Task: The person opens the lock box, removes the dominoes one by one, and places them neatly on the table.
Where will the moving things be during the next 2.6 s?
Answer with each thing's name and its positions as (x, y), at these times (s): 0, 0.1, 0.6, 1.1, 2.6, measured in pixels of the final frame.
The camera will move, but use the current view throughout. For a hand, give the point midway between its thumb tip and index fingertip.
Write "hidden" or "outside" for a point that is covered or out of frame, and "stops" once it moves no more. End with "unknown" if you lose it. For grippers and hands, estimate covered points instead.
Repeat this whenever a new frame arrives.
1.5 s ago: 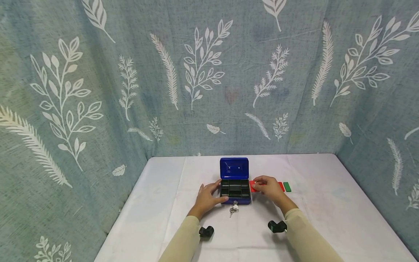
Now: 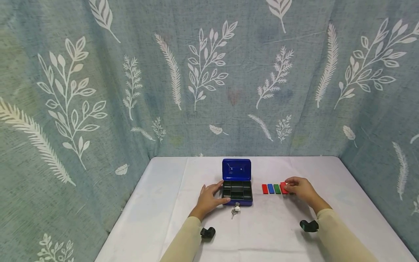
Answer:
red domino: (284, 188) (287, 187) (294, 188) stops
right hand: (276, 184) (278, 184) (286, 185) (291, 185) (290, 188)

